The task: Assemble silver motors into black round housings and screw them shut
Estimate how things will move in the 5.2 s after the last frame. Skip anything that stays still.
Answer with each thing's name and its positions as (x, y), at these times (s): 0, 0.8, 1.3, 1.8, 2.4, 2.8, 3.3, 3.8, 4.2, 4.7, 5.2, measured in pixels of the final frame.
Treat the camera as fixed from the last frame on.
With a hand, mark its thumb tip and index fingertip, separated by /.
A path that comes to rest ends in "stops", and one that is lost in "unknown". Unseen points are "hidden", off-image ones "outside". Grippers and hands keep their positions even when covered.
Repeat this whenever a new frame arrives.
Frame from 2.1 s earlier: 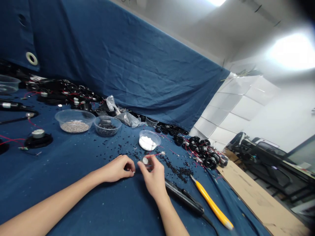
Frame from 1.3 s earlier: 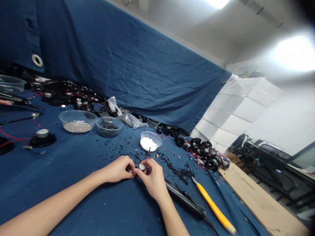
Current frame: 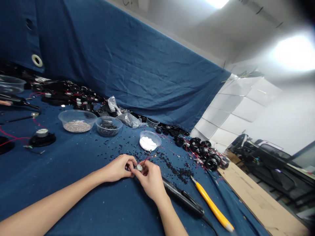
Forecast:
left hand: (134, 175)/(137, 169) (134, 176)/(134, 171) (131, 175)/(135, 170) (129, 177)/(134, 173) stops
right hand: (134, 170)/(137, 169) (134, 170)/(136, 169) (133, 171)/(135, 171) (130, 172)/(134, 176) (131, 171)/(132, 175) (130, 170)/(132, 175) (130, 171)/(132, 175) (130, 170)/(131, 174) stops

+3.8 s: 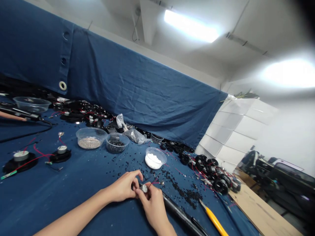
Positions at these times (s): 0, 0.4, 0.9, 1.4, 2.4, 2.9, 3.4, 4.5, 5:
left hand: (137, 197)/(143, 184) (140, 200)/(141, 188) (140, 200)/(141, 189) (138, 198)/(143, 186) (140, 199)/(141, 190) (138, 196)/(143, 193) (136, 194)/(141, 191) (136, 189)/(138, 186) (139, 189)/(137, 186)
right hand: (138, 189)/(139, 193) (139, 191)/(139, 193) (139, 192)/(139, 191) (139, 189)/(139, 191) (139, 191)/(139, 191) (138, 191)/(140, 192) (142, 193)/(143, 190) stops

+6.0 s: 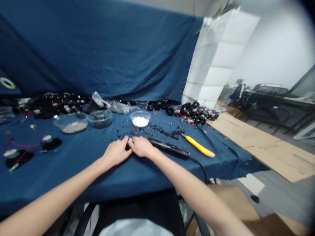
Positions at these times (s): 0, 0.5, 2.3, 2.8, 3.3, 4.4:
silver motor with wires: (130, 142) (137, 147) hidden hidden (163, 156) (138, 152)
black round housing: hidden hidden (173, 109) (167, 102) (145, 138) (136, 157)
left hand: (131, 148)/(128, 145) (130, 157)/(132, 164) (174, 111)/(174, 107) (170, 105)/(169, 102) (144, 144)/(149, 134) (137, 166)/(142, 150)
right hand: (128, 142)/(131, 146) (137, 141)/(134, 155) unknown

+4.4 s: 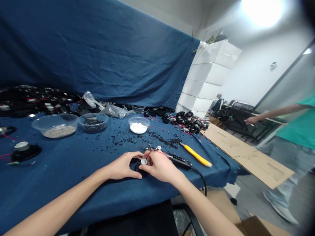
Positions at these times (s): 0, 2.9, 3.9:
small white plastic gear: hidden (171, 191) (168, 181)
black round housing: (140, 168) (172, 195) (169, 186)
left hand: (142, 178)/(147, 160) (183, 206)/(198, 182) (176, 199)/(193, 174)
right hand: (140, 167)/(146, 166) (177, 174)/(164, 169) (171, 172)/(160, 170)

